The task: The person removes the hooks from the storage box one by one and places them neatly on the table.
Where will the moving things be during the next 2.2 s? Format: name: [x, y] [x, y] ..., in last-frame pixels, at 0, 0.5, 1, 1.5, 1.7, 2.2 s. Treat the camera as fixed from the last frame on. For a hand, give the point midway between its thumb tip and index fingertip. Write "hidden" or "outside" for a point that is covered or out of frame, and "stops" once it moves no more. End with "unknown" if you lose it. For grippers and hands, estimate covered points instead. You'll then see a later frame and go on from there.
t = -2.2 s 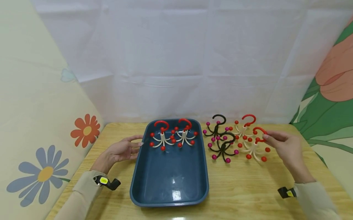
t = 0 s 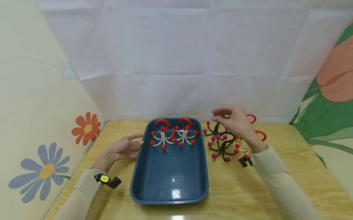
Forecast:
right hand: [201, 116] [180, 119] [175, 120] stops

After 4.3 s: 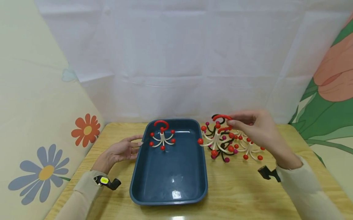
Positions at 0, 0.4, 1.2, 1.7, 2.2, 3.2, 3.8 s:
cream and red multi-prong hook: [216, 139] [224, 153] [229, 170] stops
right hand: [215, 121] [222, 136] [226, 154] [226, 156] [224, 150] [180, 129] [159, 122]

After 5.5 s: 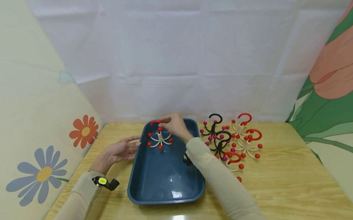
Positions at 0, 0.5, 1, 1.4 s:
right hand: [148, 123] [147, 122] [147, 121] [150, 116]

